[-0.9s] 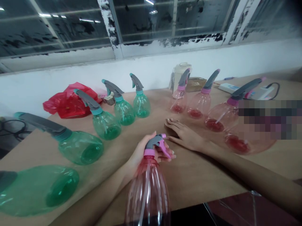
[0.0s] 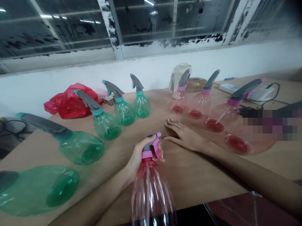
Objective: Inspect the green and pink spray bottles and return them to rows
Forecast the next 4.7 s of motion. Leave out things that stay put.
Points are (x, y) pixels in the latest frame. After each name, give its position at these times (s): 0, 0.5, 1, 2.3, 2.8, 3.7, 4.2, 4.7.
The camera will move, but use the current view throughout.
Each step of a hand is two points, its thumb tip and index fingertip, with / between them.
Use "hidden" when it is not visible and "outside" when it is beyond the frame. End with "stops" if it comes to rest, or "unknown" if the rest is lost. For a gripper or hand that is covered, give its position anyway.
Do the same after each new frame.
pink spray bottle: (151, 183) (144, 155) (157, 128) (161, 96) (164, 95) (162, 95) stops
pink spray bottle: (180, 97) (180, 97) (180, 97) (180, 97) (180, 97) (181, 100) (167, 130) (171, 135)
left hand: (154, 134)/(160, 145) (139, 112)/(151, 118) (165, 112)/(160, 103) (168, 103)/(157, 92) (170, 109)/(167, 100) (181, 109)/(177, 100) (177, 139)/(161, 122) (187, 119)/(179, 101)
right hand: (167, 139)/(164, 125) (168, 140)/(165, 126) (170, 134)/(168, 126) (176, 124)/(176, 122) (176, 127)/(176, 124) (190, 119)/(196, 109) (185, 118)/(184, 117) (184, 117)/(182, 119)

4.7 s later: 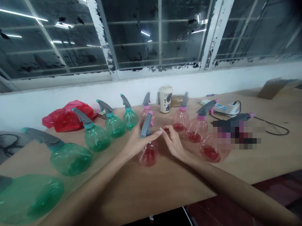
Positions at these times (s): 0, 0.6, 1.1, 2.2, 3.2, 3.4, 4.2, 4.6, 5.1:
pink spray bottle: (148, 146) (137, 169) (135, 175) (132, 179) (133, 180) (136, 178) (129, 179) (132, 178) (132, 182)
left hand: (160, 132)/(155, 118) (138, 135)/(144, 134) (137, 140)/(144, 142) (133, 135)/(144, 145) (136, 137)/(146, 146) (136, 138)/(146, 143) (136, 137)/(145, 145) (136, 137)/(147, 143) (137, 138)/(143, 147)

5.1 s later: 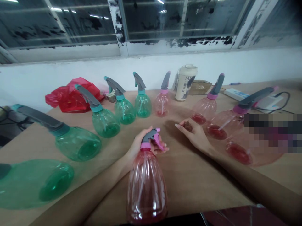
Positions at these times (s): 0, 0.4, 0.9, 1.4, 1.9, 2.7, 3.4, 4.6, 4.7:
pink spray bottle: (147, 177) (148, 170) (149, 178) (149, 171) (148, 169) (172, 143) (171, 130) (188, 97) (189, 95)
left hand: (152, 127)/(160, 138) (149, 126)/(161, 133) (152, 127)/(158, 139) (149, 126)/(161, 133) (149, 125)/(160, 132) (184, 138)/(178, 129) (174, 149)/(162, 125) (190, 109)/(187, 95) (199, 107)/(194, 100)
right hand: (178, 126)/(181, 127) (178, 126)/(181, 127) (178, 126)/(181, 127) (177, 126)/(180, 128) (177, 127)/(180, 129) (181, 123)/(183, 125) (196, 113)/(196, 114) (194, 122)/(200, 121) (196, 126)/(203, 124)

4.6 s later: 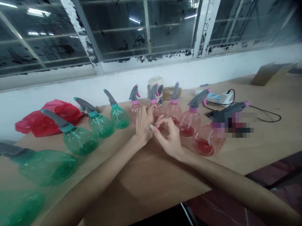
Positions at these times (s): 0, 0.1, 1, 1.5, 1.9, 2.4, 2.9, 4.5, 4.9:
pink spray bottle: (174, 108) (174, 108) (175, 108) (173, 114) (157, 126) (125, 151) (117, 153) hidden (120, 161)
left hand: (157, 117)/(154, 105) (163, 114)/(161, 108) (179, 108)/(173, 99) (178, 112)/(173, 103) (164, 126)/(155, 112) (129, 142)/(123, 135) (119, 138)/(112, 137) unknown
right hand: (153, 129)/(157, 127) (152, 132)/(157, 130) (176, 138)/(177, 125) (179, 134)/(180, 128) (169, 142)/(172, 135) (120, 180)/(131, 145) (143, 146)/(143, 140) (149, 137)/(151, 138) (148, 138)/(149, 138)

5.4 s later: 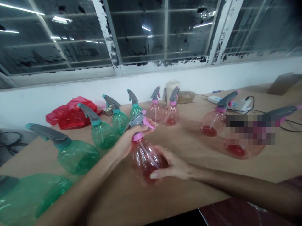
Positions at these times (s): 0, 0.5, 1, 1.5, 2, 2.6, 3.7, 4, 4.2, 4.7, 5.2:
pink spray bottle: (146, 154) (140, 168) (142, 179) (139, 176) (140, 181) (139, 176) (138, 176) (139, 180) (136, 177) (138, 176) (134, 178)
left hand: (149, 126)/(152, 118) (139, 132)/(145, 135) (144, 134)/(149, 142) (142, 133)/(153, 139) (144, 134)/(150, 144) (142, 133)/(154, 140) (142, 134)/(153, 140) (145, 136)/(149, 145) (143, 134)/(152, 142) (142, 134)/(152, 140) (140, 132)/(149, 139)
right hand: (152, 179)/(146, 151) (163, 136)/(158, 139) (159, 144)/(157, 134) (160, 143)/(158, 134) (160, 143)/(158, 134) (163, 138)/(159, 134) (162, 140)/(160, 133) stops

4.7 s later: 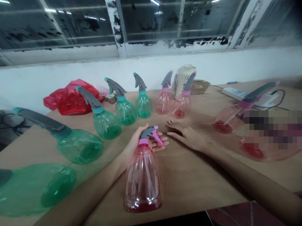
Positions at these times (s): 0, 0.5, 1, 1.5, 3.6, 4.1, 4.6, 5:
pink spray bottle: (143, 170) (140, 174) (146, 154) (179, 138) (209, 108) stops
pink spray bottle: (232, 116) (232, 116) (232, 116) (232, 116) (233, 115) (222, 131) (153, 162) (158, 176)
left hand: (148, 126)/(160, 134) (147, 124)/(157, 133) (132, 113)/(142, 117) (164, 151)/(156, 121) (173, 163)/(171, 151) (172, 159)/(168, 149) (173, 151)/(170, 127) (160, 141)/(167, 129)
right hand: (170, 134)/(166, 125) (170, 134)/(166, 126) (143, 181)/(151, 140) (170, 158)/(179, 132) (227, 110)/(245, 105) (213, 128)/(229, 127) (134, 190)/(153, 146) (179, 166)/(175, 145)

